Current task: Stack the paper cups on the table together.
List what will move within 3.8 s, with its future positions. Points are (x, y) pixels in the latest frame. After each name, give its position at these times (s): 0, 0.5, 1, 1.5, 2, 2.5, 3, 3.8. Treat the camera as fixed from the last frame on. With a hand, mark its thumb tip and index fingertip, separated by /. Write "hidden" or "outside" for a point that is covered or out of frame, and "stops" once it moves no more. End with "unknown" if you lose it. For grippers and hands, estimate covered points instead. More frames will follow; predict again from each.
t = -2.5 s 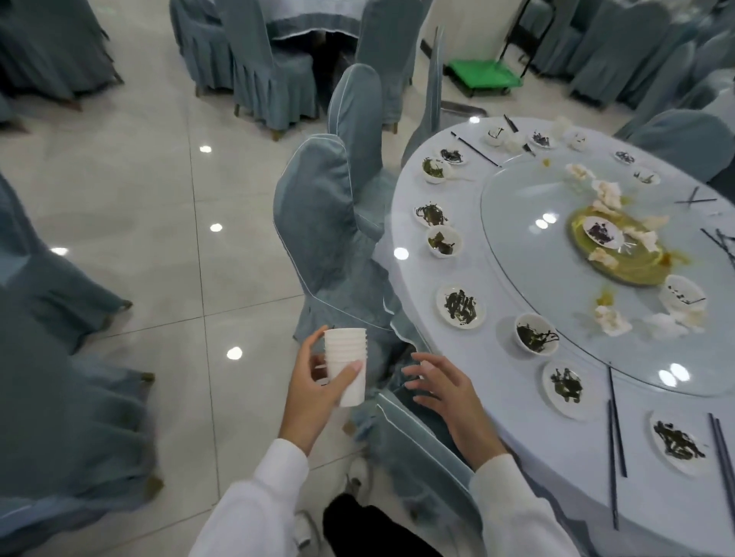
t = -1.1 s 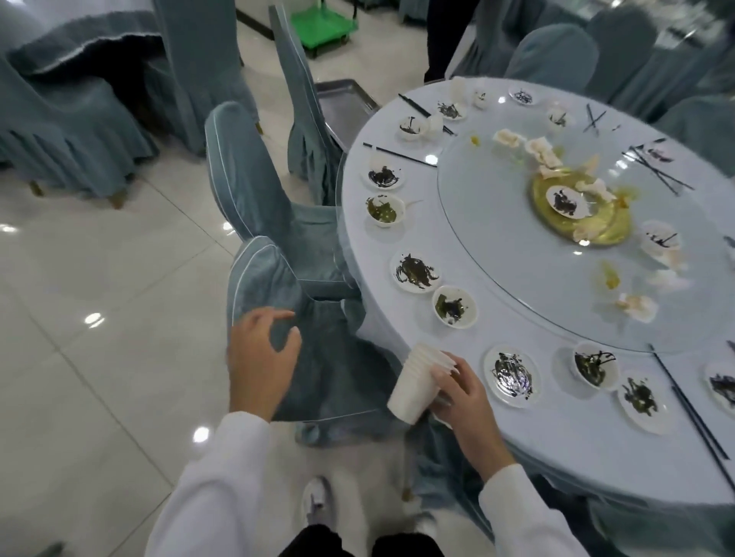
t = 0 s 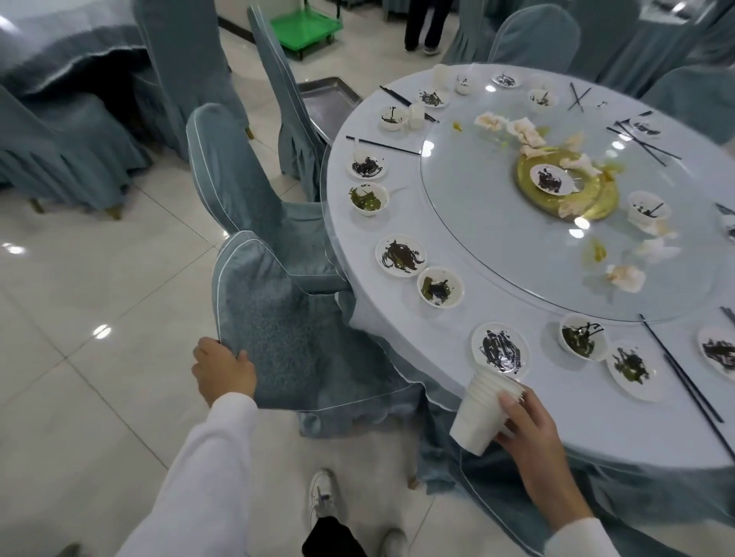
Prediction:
stack of white paper cups: (483, 411) (515, 444) (527, 464) (517, 477) (478, 465) (357, 402) (216, 339) (159, 180)
chair with grey-blue cover: (293, 339) (305, 365) (318, 386) (323, 401) (332, 403) (363, 387) stops
left hand: (243, 356)/(223, 353) (278, 403)/(249, 398) (305, 440)/(272, 439) (314, 464)/(281, 464) (296, 463)/(287, 462) (252, 394)/(259, 393) (141, 361)/(145, 359) (133, 188)/(132, 179)
right hand: (501, 396)/(495, 378) (532, 430)/(523, 408) (549, 452)/(535, 425) (534, 458)/(524, 432) (502, 458)/(484, 417) (361, 386)/(380, 365) (213, 325)/(235, 311) (157, 165)/(183, 173)

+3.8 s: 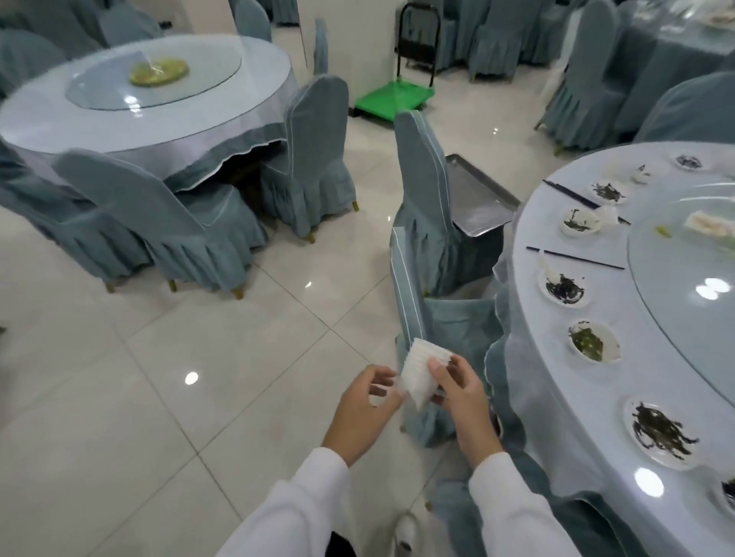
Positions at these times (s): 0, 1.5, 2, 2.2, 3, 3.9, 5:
stack of white paper cups: (420, 372) (394, 150) (446, 146) (462, 137) (501, 128) (566, 147) (554, 134)
single white paper cup: (608, 218) (608, 218) (608, 218) (608, 218) (608, 218) (609, 217) (594, 150)
left hand: (403, 392)/(397, 377) (398, 152)/(398, 132) (448, 149)/(458, 133) (463, 140)/(479, 127) (503, 128)/(520, 121) (569, 150)/(581, 140) (556, 136)/(565, 127)
right hand: (432, 365)/(435, 354) (415, 154)/(415, 154) (468, 165)/(468, 166) (484, 159)/(485, 161) (531, 160)/(532, 159) (613, 202)/(625, 207) (609, 132)/(616, 140)

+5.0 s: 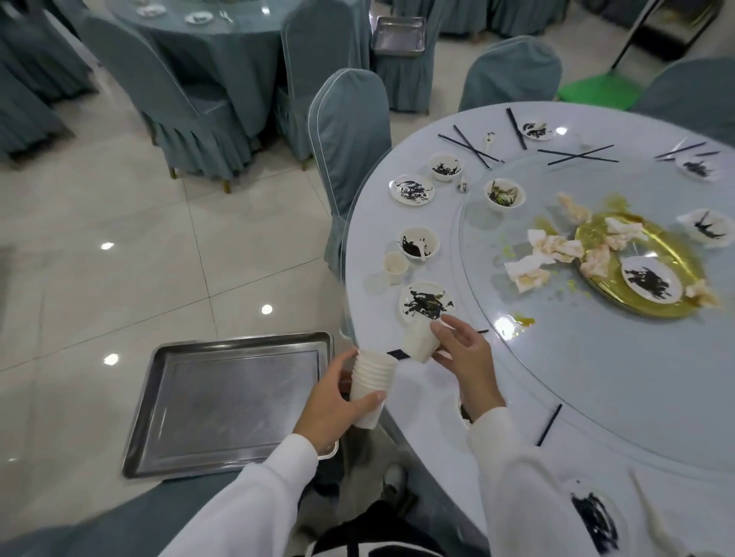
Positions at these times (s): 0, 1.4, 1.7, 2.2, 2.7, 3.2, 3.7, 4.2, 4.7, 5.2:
stack of white paper cups: (371, 387) (266, 457) (291, 447) (320, 367) (302, 335) (290, 342) (277, 365) (249, 433) (246, 478) (296, 450)
single white paper cup: (420, 339) (286, 420) hidden hidden hidden hidden hidden hidden hidden hidden
single white paper cup: (396, 268) (396, 268) (396, 268) (396, 268) (396, 268) (392, 273) (341, 294) (284, 372) (285, 420) hidden
left hand: (384, 395)/(362, 351) (278, 482)/(260, 415) (303, 466)/(282, 396) (336, 376)/(312, 329) (320, 345)/(286, 310) (308, 350)/(270, 318) (291, 369)/(254, 334) (264, 448)/(225, 393) (260, 506)/(230, 433) (309, 482)/(288, 412)
right hand: (433, 325)/(440, 317) (273, 440)/(285, 405) (304, 422)/(307, 400) (329, 335)/(330, 331) (388, 276)/(395, 259) (383, 279)/(385, 259) (345, 278)/(351, 266) (275, 370)/(289, 348) (252, 441)/(277, 395) (306, 423)/(319, 401)

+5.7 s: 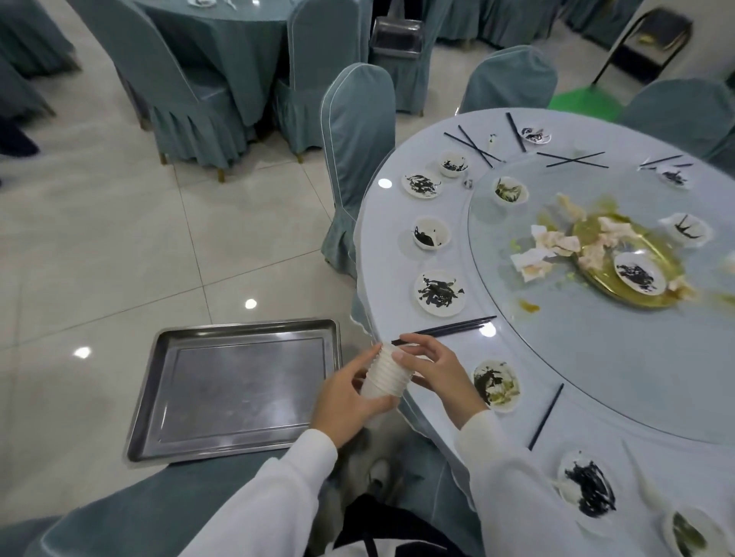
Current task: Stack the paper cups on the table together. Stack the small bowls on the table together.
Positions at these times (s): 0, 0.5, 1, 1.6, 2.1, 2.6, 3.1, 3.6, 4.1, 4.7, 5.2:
stack of white paper cups: (385, 376) (432, 351) (468, 327) (466, 335) (457, 341) stops
small white bowl with green and dark scraps: (496, 386) (496, 386) (496, 386) (496, 386) (496, 386) (496, 386) (492, 380) (522, 405) (484, 460) (419, 517) outside
left hand: (403, 399)/(383, 343) (447, 369)/(431, 323) (476, 346)/(464, 315) (478, 352)/(467, 323) (465, 355)/(451, 330) (450, 377)/(446, 366) (432, 377)/(438, 374) (440, 389)/(451, 386) (431, 449)/(427, 455) (384, 523)/(373, 536) outside
right hand: (394, 353)/(400, 337) (450, 330)/(451, 319) (503, 316)/(494, 314) (488, 332)/(488, 331) (503, 341)/(499, 336) (537, 406)/(534, 402) (508, 406)/(502, 409) (532, 440)/(527, 444) (497, 502)/(493, 513) (444, 556)/outside outside

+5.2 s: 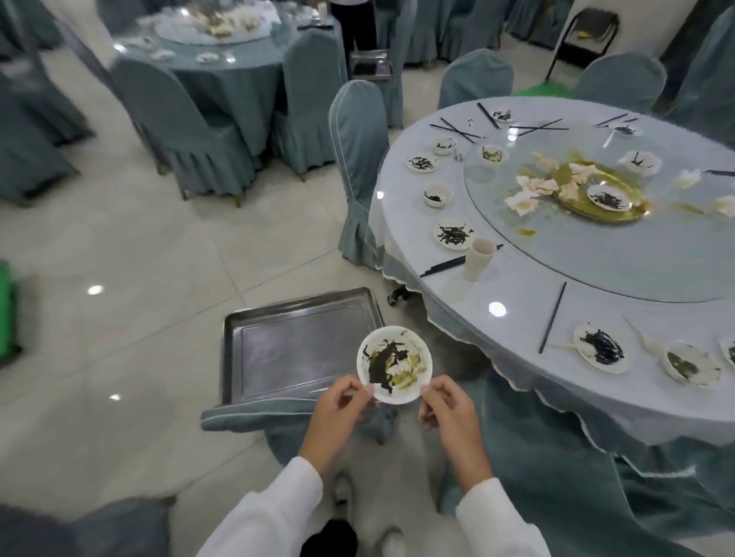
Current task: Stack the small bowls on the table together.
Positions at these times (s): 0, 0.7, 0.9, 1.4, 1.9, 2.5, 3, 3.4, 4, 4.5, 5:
small white bowl with green and dark scraps: (394, 364) (154, 353) (105, 332) (154, 263) (143, 201) (105, 137) (174, 106) (223, 94) (305, 82) (358, 96) (411, 103)
left hand: (371, 386)/(368, 400) (180, 371)/(189, 374) (153, 356)/(164, 342) (166, 290)/(176, 280) (165, 234)/(179, 228) (137, 177)/(149, 173) (194, 140)/(206, 143) (243, 132)/(252, 132) (316, 134)/(332, 136) (358, 138)/(371, 143) (401, 137)/(408, 141)
right hand: (421, 391)/(423, 404) (245, 377)/(247, 391) (211, 363)/(206, 376) (227, 296)/(221, 301) (206, 269)/(204, 272) (175, 204)/(175, 207) (231, 172)/(230, 172) (266, 154)/(266, 152) (327, 147)/(332, 146) (374, 166)/(376, 167) (436, 190)/(441, 193)

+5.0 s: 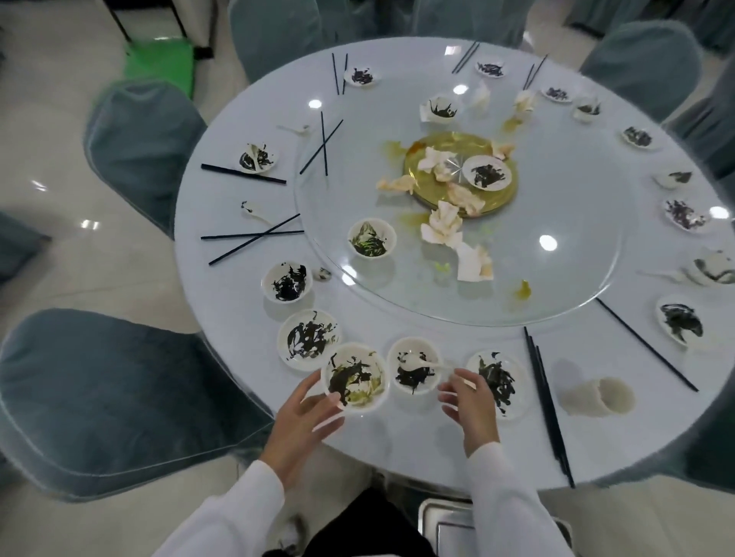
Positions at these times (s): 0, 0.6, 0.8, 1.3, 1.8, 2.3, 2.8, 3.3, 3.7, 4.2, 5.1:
small white bowl with green and dark scraps: (355, 378) (363, 357) (356, 356) (347, 352) (367, 372) (353, 367) (356, 367) (325, 368) (301, 380) (239, 427) (211, 454)
small white bowl with dark scraps: (413, 365) (413, 365) (413, 365) (413, 365) (413, 365) (413, 365) (413, 365) (412, 361) (377, 340) (274, 399) (221, 430)
white ceramic spoon: (419, 362) (421, 362) (423, 361) (455, 384) (461, 418) (453, 392) stops
left hand: (341, 399)/(329, 373) (349, 374)/(335, 352) (342, 373)/(328, 351) (328, 370)/(322, 345) (345, 387)/(343, 360) (334, 385)/(326, 359) (343, 389)/(331, 363) (310, 386)/(299, 364) (288, 398)/(277, 371) (234, 449)/(233, 404) (175, 447)/(189, 413)
right hand: (450, 379)/(454, 372) (449, 371)/(446, 365) (452, 369)/(448, 364) (480, 404)/(476, 404) (493, 436)/(489, 440) (459, 425)/(458, 425) (454, 405)/(454, 405) (429, 383)/(430, 387) (397, 363)/(406, 378) (296, 419)/(306, 432) (254, 444)/(259, 434)

